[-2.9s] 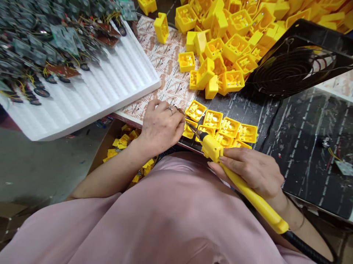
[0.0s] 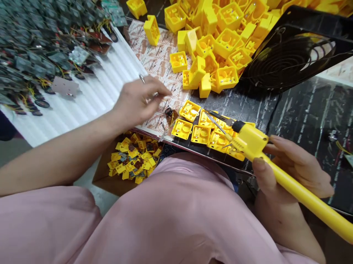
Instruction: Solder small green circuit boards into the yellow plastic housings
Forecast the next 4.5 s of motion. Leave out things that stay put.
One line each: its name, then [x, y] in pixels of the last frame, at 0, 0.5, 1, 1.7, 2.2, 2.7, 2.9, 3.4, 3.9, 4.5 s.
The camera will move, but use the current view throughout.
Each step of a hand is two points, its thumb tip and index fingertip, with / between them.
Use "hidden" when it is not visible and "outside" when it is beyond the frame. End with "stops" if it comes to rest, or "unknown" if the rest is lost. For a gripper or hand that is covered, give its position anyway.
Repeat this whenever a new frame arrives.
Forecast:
yellow soldering gun: [270, 167] [260, 162] [229, 169] [234, 169] [244, 160] [283, 160] [316, 158] [263, 161] stops
left hand: [163, 96]/[170, 97] [174, 122]/[171, 127] [175, 122]/[172, 125] [177, 123]/[172, 126] [167, 106]/[169, 107] [190, 96]/[186, 98] [196, 109]/[196, 113] [198, 108]/[195, 112] [200, 108]/[196, 112] [201, 109]/[198, 113]
right hand: [244, 154]/[272, 136] [236, 159]/[261, 140] [210, 161]/[219, 160] [220, 159]/[224, 159] [227, 156]/[247, 140] [265, 152]/[319, 141] [333, 170]/[342, 135] [238, 151]/[249, 151] [243, 151]/[245, 152] [249, 153]/[251, 155]

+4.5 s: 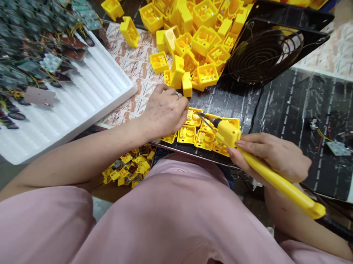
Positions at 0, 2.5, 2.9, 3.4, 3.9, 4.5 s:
yellow soldering gun: [247, 155] hidden [270, 152] [253, 155] [327, 172] [244, 173]
green and brown wired circuit board: hidden [158, 111] [218, 136] [212, 138] hidden hidden
left hand: [186, 109]/[184, 113] [165, 98]/[160, 93] [219, 136]/[213, 139] [214, 121]/[218, 122] [179, 126]/[177, 130] [177, 126]/[175, 129]

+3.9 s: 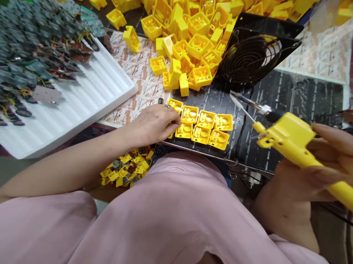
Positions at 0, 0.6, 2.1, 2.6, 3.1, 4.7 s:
yellow soldering gun: [303, 153] [235, 160] [246, 152] [249, 157] [238, 163] [261, 142]
left hand: [176, 122]/[175, 126] [175, 122]/[173, 126] [162, 107]/[162, 106] [176, 124]/[176, 130] [177, 126]/[173, 133] [177, 124]/[182, 120]
right hand: [330, 169]/[332, 124] [215, 153]/[223, 153] [229, 143]/[244, 126] [232, 148]/[246, 133] [220, 160]/[224, 159] [226, 150]/[230, 138]

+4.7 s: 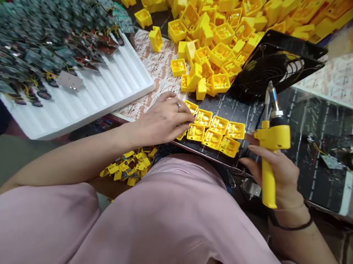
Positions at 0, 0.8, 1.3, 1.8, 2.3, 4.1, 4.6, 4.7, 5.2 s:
yellow soldering gun: [270, 153] [293, 152] [315, 152] [293, 154] [252, 154] hidden hidden hidden [245, 150]
green and brown wired circuit board: [70, 81] [70, 81] [70, 81] [70, 81] [70, 81] [70, 81] [120, 104] [131, 109] [187, 135]
left hand: [190, 126]/[194, 122] [170, 108]/[170, 112] [173, 112]/[169, 116] [170, 118]/[171, 123] [171, 121]/[171, 127] [173, 128]/[171, 131] unknown

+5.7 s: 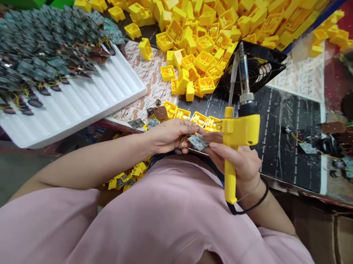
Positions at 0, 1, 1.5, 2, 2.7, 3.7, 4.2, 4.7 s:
yellow soldering gun: [234, 145] [252, 143] [289, 143] [259, 152] [254, 152] [246, 156] [242, 158] [252, 151]
left hand: [209, 129]/[203, 135] [206, 110]/[201, 114] [191, 115]/[190, 118] [192, 112]/[190, 115] [189, 115]/[186, 119] [189, 117]/[185, 121] stops
right hand: [208, 148]/[206, 146] [221, 147]/[228, 142] [330, 159]/[302, 134] [244, 143]/[262, 129] [236, 147]/[252, 134] unknown

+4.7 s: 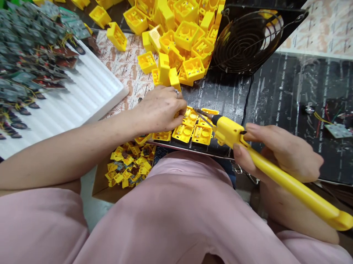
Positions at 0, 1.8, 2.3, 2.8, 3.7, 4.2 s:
yellow soldering gun: [254, 155] hidden hidden hidden [257, 166] [271, 179]
green and brown wired circuit board: hidden hidden hidden [55, 78] [203, 156] [206, 159]
left hand: [181, 114]/[177, 117] [182, 111]/[186, 110] [60, 83]/[50, 86] [24, 49]/[39, 72] [201, 162]/[214, 145] [177, 140]/[194, 124]

